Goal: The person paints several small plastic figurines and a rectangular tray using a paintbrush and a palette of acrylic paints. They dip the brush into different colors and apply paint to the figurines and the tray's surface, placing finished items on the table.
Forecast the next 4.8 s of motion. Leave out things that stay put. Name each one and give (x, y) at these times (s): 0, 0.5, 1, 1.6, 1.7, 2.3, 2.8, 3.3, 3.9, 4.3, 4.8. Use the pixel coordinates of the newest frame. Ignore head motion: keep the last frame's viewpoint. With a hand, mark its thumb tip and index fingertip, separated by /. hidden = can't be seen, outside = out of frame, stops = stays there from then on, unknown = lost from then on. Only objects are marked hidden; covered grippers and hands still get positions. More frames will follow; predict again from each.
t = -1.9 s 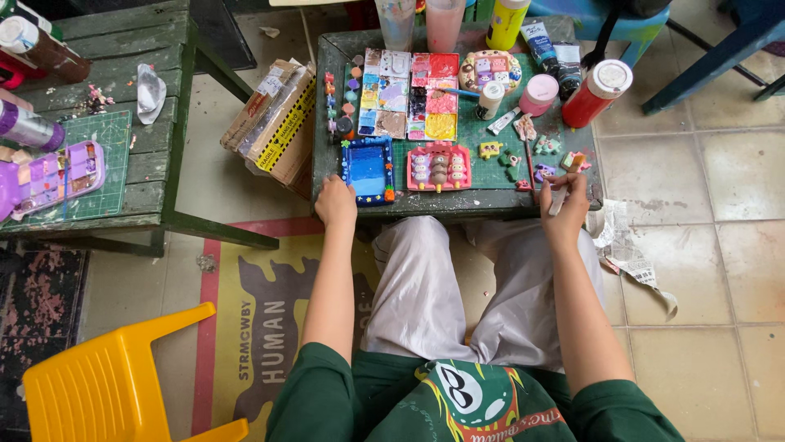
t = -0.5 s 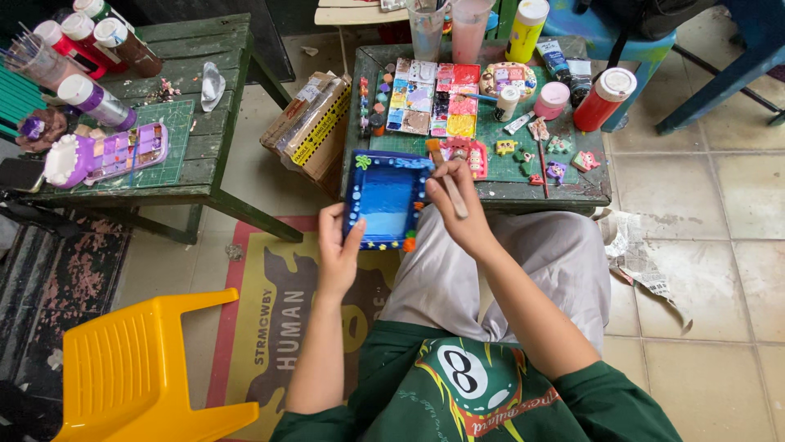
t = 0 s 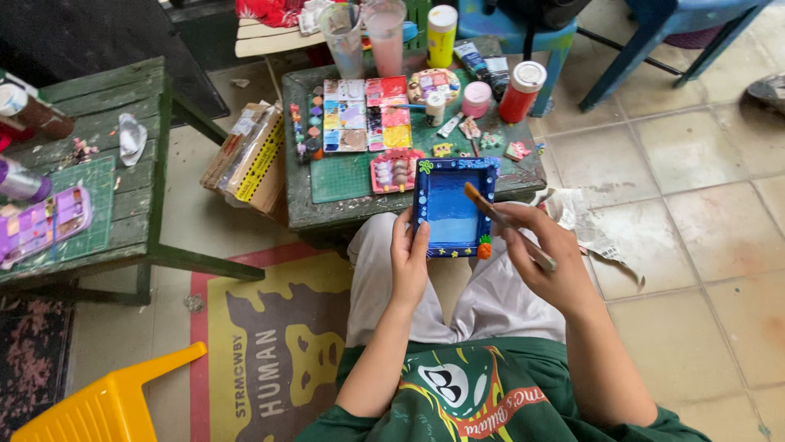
blue decorated rectangular tray: (454, 207) (471, 203) (459, 207) (455, 208) (450, 205) (443, 205) (438, 205) (441, 209) (441, 210) (442, 211) (451, 204)
wide flat brush with orange bristles: (505, 225) (468, 218) (461, 193) (478, 203) (456, 241) (489, 235) (490, 229) (471, 256) (468, 253) (478, 247) (470, 245)
left hand: (424, 226)/(420, 206) (435, 223)/(436, 204) (423, 227)/(424, 207) (422, 229)/(418, 210) (421, 228)/(416, 209) (417, 239)/(406, 216) (415, 240)/(402, 220) (420, 241)/(406, 220) (421, 243)/(406, 222) (424, 243)/(408, 223) (428, 238)/(414, 219)
right hand: (507, 233)/(508, 216) (483, 249)/(487, 238) (476, 239)/(475, 226) (486, 246)/(492, 236) (476, 265)/(482, 255) (485, 235)/(492, 242) (482, 238)/(494, 236) (473, 263)/(483, 256) (472, 255)/(488, 251) (469, 253)/(478, 245) (474, 249)/(475, 242)

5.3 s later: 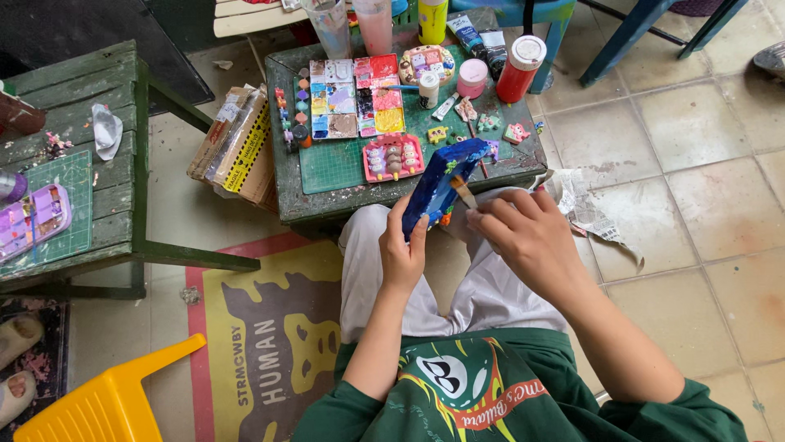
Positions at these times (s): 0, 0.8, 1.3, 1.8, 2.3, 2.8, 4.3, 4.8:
blue decorated rectangular tray: (444, 187) (451, 186) (477, 181) (429, 153) (432, 187) (434, 195) (427, 187) (439, 192)
wide flat brush with orange bristles: (467, 198) (483, 208) (527, 245) (448, 206) (455, 209) (446, 196) (451, 228) (432, 192)
left hand: (425, 218)/(409, 196) (429, 219)/(415, 197) (434, 227)/(420, 205) (399, 187)/(387, 166) (405, 211)/(399, 194) (415, 222)/(411, 209) (414, 218)/(399, 202) (405, 213)/(405, 195)
right hand: (484, 236)/(477, 221) (492, 201)/(485, 205) (488, 235)/(493, 224) (467, 229)/(468, 217) (463, 226)/(465, 218) (447, 199)/(454, 200) (464, 238)/(463, 227) (447, 224)/(449, 211)

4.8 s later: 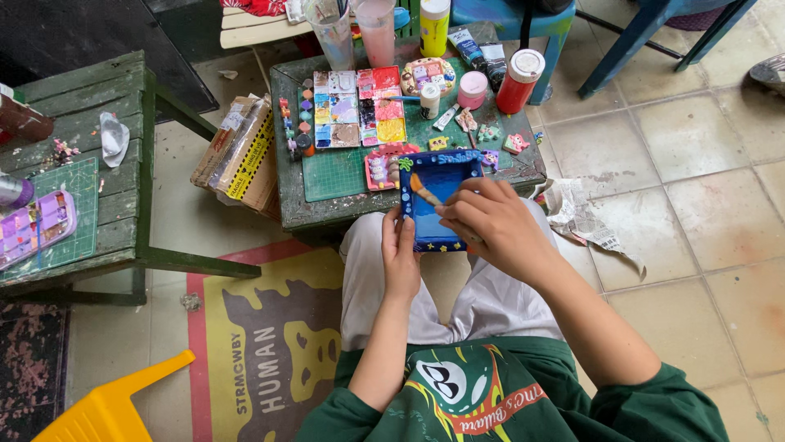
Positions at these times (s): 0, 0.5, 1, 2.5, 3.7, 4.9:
blue decorated rectangular tray: (440, 200) (435, 199) (434, 194) (443, 201) (448, 203) (414, 200)
wide flat brush with orange bristles: (433, 200) (459, 221) (470, 199) (456, 196) (485, 196) (551, 218)
left hand: (406, 220)/(407, 203) (404, 221)/(400, 205) (412, 224)/(402, 204) (412, 225)/(407, 207) (421, 230)/(413, 210) (381, 223)/(391, 203)
right hand: (448, 232)/(450, 219) (472, 239)/(476, 232) (486, 236)/(488, 225) (476, 228)/(479, 214) (498, 237)/(505, 230) (586, 217)/(575, 217)

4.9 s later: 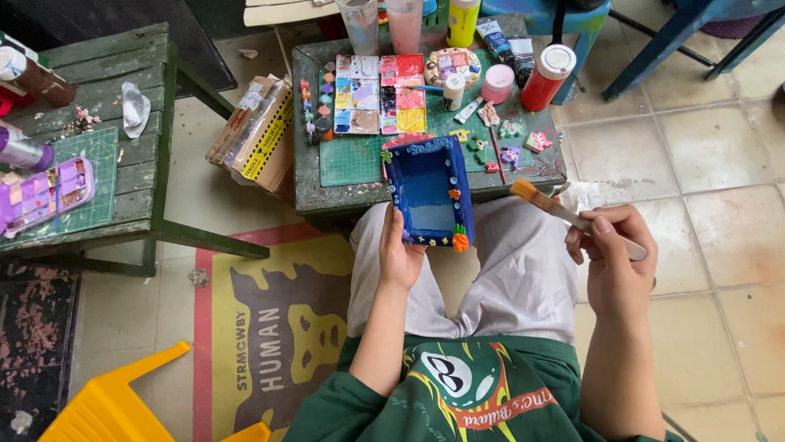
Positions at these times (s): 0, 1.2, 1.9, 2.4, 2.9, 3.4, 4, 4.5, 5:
blue decorated rectangular tray: (428, 193) (339, 238) (351, 212) (365, 101) (331, 122) (300, 138) (299, 140) (305, 133) (306, 129)
wide flat brush with orange bristles: (574, 219) (358, 180) (352, 167) (347, 156) stops
thin red paintbrush: (497, 153) (497, 153) (497, 153) (497, 153) (498, 137) (504, 128) (419, 111) (354, 94) (402, 76)
left hand: (393, 213)/(405, 194) (316, 256)/(316, 242) (328, 234)/(333, 215) (341, 129)/(336, 116) (311, 152)/(304, 141) (286, 172)/(285, 158) (288, 174)/(284, 164) (290, 168)/(284, 162) (290, 164)/(283, 158)
right hand: (605, 221)/(593, 221) (395, 207)/(390, 197) (446, 198)/(443, 190) (506, 182)/(514, 182) (515, 179)/(522, 181) (540, 170)/(542, 166) (475, 154)/(472, 152) (400, 138)/(396, 135) (449, 111)/(452, 114)

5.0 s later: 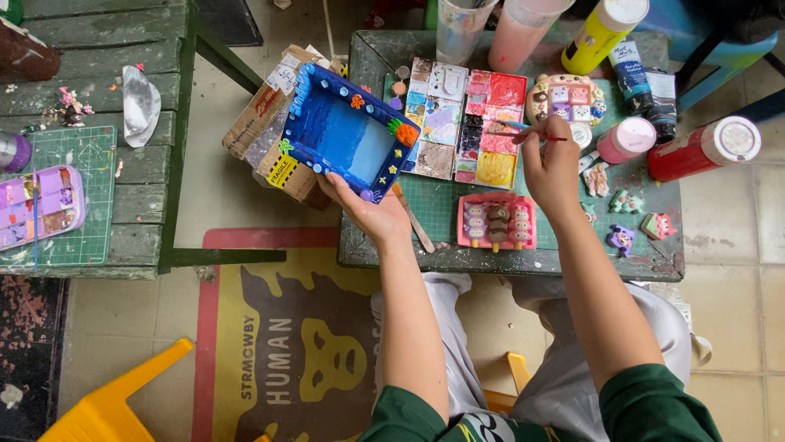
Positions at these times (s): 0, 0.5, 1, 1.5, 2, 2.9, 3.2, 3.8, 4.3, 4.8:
blue decorated rectangular tray: (350, 133) (356, 129) (358, 129) (360, 128) (361, 128) (360, 129) (379, 93) (484, 126) (503, 145) (502, 144)
thin red paintbrush: (525, 136) (510, 144) (510, 136) (511, 134) (534, 133) (547, 116) (657, 113) (759, 167) (623, 155) (624, 152)
left hand: (328, 180)/(316, 161) (329, 179)/(321, 156) (332, 178)/(322, 155) (332, 176)/(322, 154) (333, 175)/(322, 152) (329, 174)/(335, 143) (337, 137)/(353, 105) (413, 113)/(441, 94) (432, 119)/(463, 104) (431, 120)/(461, 103)
right hand: (531, 134)/(531, 138) (505, 146)/(504, 150) (503, 139)/(502, 139) (502, 135)/(503, 136) (543, 128)/(539, 132) (552, 119)/(537, 118) (644, 118)/(640, 116) (649, 212)/(654, 203) (553, 185)/(559, 181) (551, 182)/(559, 179)

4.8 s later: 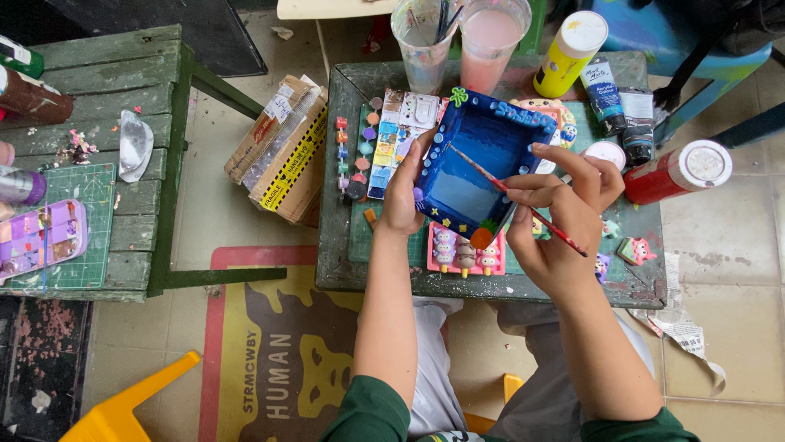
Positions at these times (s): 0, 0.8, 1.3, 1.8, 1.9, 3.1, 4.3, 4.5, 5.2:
blue decorated rectangular tray: (483, 166) (483, 164) (461, 154) (383, 122) (385, 122) (396, 123) (479, 160) stops
thin red paintbrush: (518, 200) (516, 198) (613, 191) (493, 167) (488, 166) (490, 166) (520, 200) stops
left hand: (412, 145)/(443, 127) (411, 144)/(443, 125) (388, 140)/(421, 123) (320, 151)/(343, 118) (321, 150)/(346, 118) (331, 149)/(351, 116) (387, 145)/(435, 120) stops
right hand: (518, 208)/(522, 206) (520, 205)/(520, 204) (606, 189)/(604, 178) (488, 170)/(489, 167) (482, 172)/(481, 167) (483, 172)/(482, 167) (523, 209)/(528, 202) (516, 209)/(520, 204) (518, 208)/(521, 203)

